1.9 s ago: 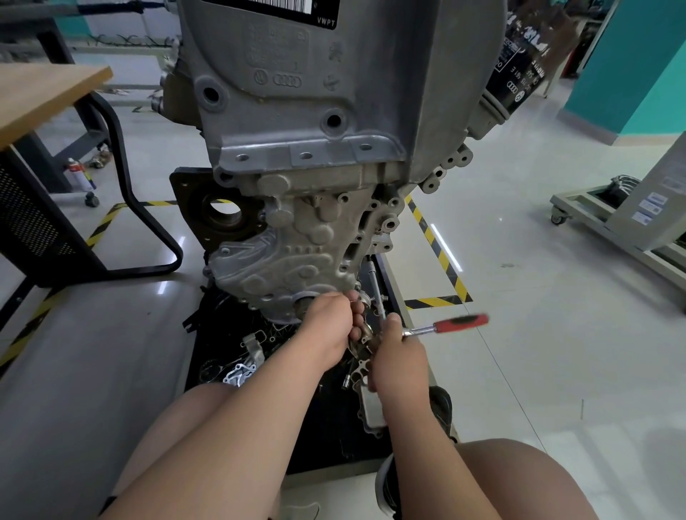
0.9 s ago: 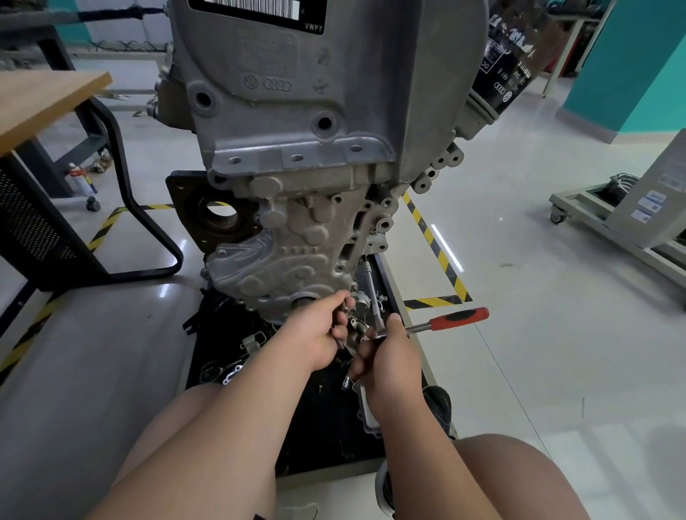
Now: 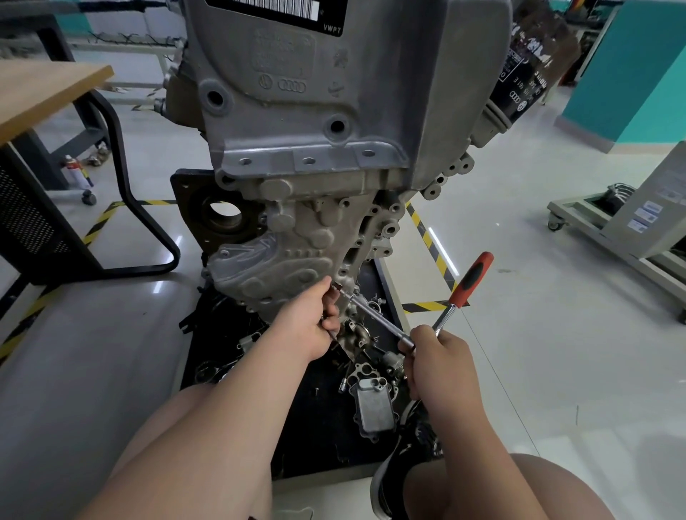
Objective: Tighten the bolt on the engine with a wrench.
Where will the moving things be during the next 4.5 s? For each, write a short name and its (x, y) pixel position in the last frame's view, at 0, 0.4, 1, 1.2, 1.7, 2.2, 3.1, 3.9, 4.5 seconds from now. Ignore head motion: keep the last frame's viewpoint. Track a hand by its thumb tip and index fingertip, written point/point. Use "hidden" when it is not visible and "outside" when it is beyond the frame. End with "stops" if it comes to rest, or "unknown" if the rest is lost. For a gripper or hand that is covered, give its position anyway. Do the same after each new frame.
red-handled ratchet wrench with extension: (442, 318) (443, 319) (448, 321) (455, 331) (449, 338) (446, 326) (452, 320) (450, 324) (461, 321)
small metal bolt: (336, 285) (334, 287) (341, 277) (355, 269) (385, 247) stops
left hand: (334, 281)/(335, 289) (331, 279)/(336, 287) (333, 269)/(334, 268) (351, 258)/(354, 262) (381, 243)/(390, 250) (376, 244)/(388, 250) (376, 239)/(389, 248) (376, 239)/(388, 246) (379, 243)/(393, 248)
right hand: (415, 339)/(407, 350) (416, 336)/(403, 347) (421, 337)/(404, 352) (420, 346)/(405, 355) (411, 331)/(390, 338) (410, 311)/(388, 352) (424, 297)/(389, 320) (421, 301)/(388, 317) (432, 301)/(399, 320)

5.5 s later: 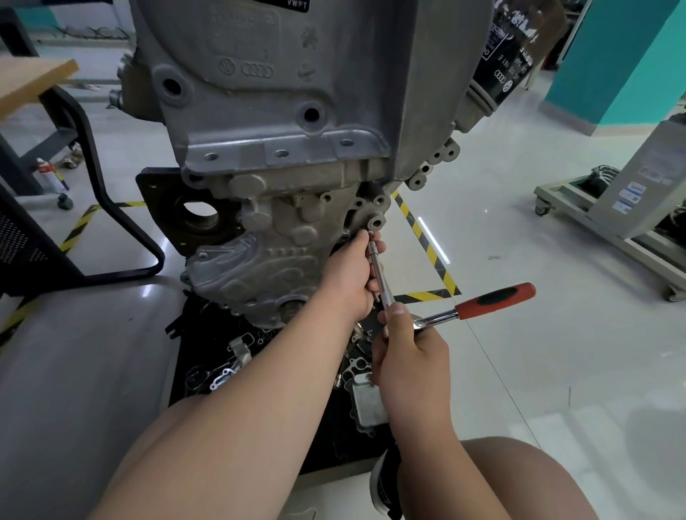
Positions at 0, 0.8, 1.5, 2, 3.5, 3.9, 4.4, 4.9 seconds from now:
red-handled ratchet wrench with extension: (437, 318) (444, 323) (445, 321) (446, 321) (446, 320) (445, 319) (432, 293) (439, 307)
right hand: (396, 307)/(370, 336) (410, 308)/(383, 337) (410, 304)/(384, 331) (410, 305)/(383, 332) (410, 305)/(385, 327) (410, 302)/(385, 328) (392, 292)/(401, 332) (399, 297)/(395, 336)

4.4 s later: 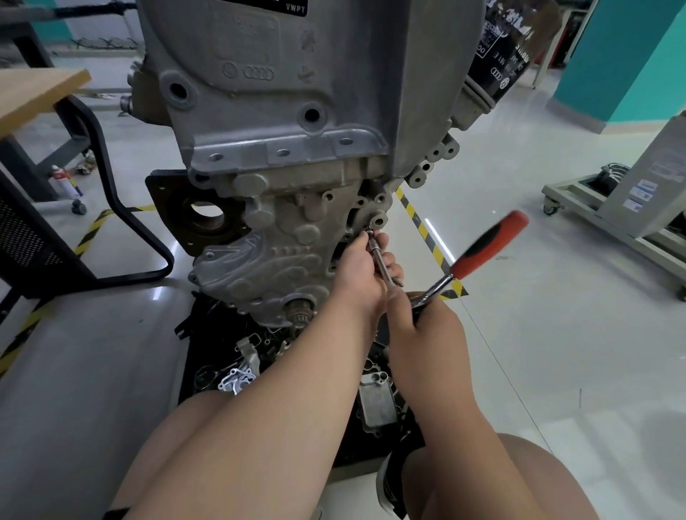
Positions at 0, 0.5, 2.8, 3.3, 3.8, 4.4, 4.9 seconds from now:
red-handled ratchet wrench with extension: (434, 289) (442, 304) (414, 324) (451, 327) (411, 345) (386, 353) (326, 408)
small metal bolt: (370, 234) (371, 234) (363, 250) (379, 238) (313, 307) (292, 346) (218, 371)
left hand: (368, 233)/(381, 237) (367, 232)/(379, 239) (358, 253)/(370, 261) (373, 234)/(386, 249) (312, 293)/(322, 307) (298, 324)/(309, 335) (214, 357)/(220, 373)
right hand: (393, 289)/(403, 328) (401, 294)/(398, 333) (397, 329)/(372, 334) (431, 329)/(414, 350) (387, 357)/(376, 383) (364, 379)/(358, 402) (288, 421)/(276, 449)

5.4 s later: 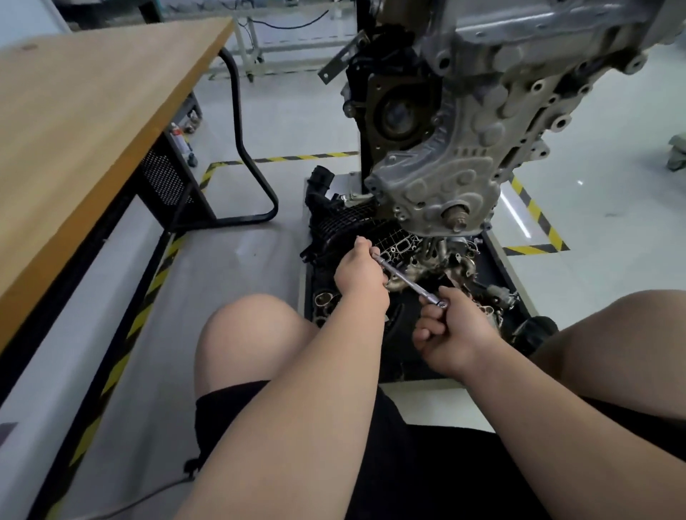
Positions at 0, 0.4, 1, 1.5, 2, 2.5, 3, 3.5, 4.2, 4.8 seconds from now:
red-handled ratchet wrench with extension: (429, 296) (435, 285) (442, 279) (441, 283) (451, 266) (420, 267) (414, 273) (424, 273) (416, 273) (440, 274)
small metal bolt: (372, 253) (393, 237) hidden hidden hidden (401, 218) stops
left hand: (362, 241)/(376, 248) (384, 229)/(397, 237) (392, 225)/(400, 234) (397, 221)/(401, 231) (399, 222)/(405, 224) (410, 248)/(415, 264) (407, 253)/(419, 263) (413, 250)/(419, 258) (411, 251)/(419, 266) (414, 249)/(420, 264)
right hand: (433, 289)/(425, 297) (438, 279)/(423, 282) (408, 272)/(400, 293) (406, 277)/(397, 294) (421, 261)/(411, 279) (424, 266)/(409, 266) (410, 270)/(408, 268) (409, 267)/(406, 266) (423, 266)/(405, 274) (416, 264)/(406, 290)

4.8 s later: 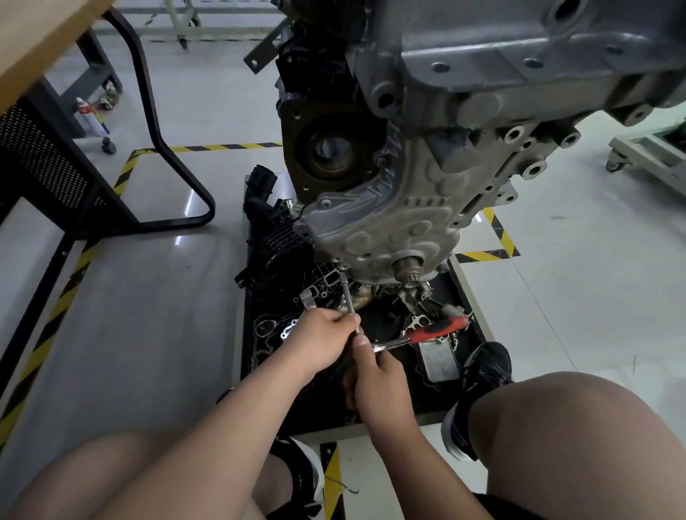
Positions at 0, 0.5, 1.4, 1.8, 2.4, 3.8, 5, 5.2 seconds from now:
red-handled ratchet wrench with extension: (388, 345) (364, 345) (390, 348) (357, 347) (385, 351) (387, 347) (368, 354) (389, 344)
right hand: (359, 335)/(347, 367) (374, 334)/(353, 366) (371, 330)/(342, 365) (365, 334)/(345, 362) (359, 332)/(338, 372) (355, 332)/(346, 378) (370, 333)/(336, 373) (353, 339)/(350, 367)

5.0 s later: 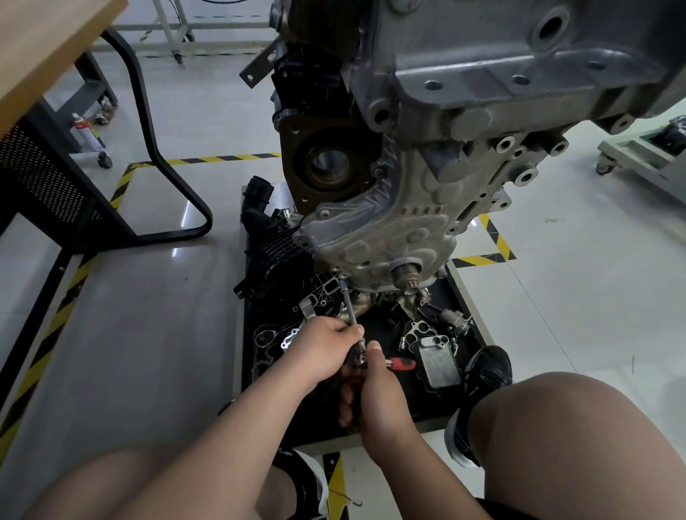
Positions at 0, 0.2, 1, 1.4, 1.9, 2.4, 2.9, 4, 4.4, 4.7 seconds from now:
red-handled ratchet wrench with extension: (370, 361) (390, 351) (362, 355) (383, 353) (369, 353) (365, 358) (389, 354) (389, 354) (368, 350) (361, 353)
right hand: (371, 341)/(338, 381) (355, 347)/(353, 376) (373, 339)/(347, 372) (350, 351)/(346, 367) (377, 341)/(355, 364) (367, 340)/(340, 366) (360, 345)/(340, 368) (350, 352)/(349, 368) (377, 348)/(344, 363) (367, 348)/(336, 366)

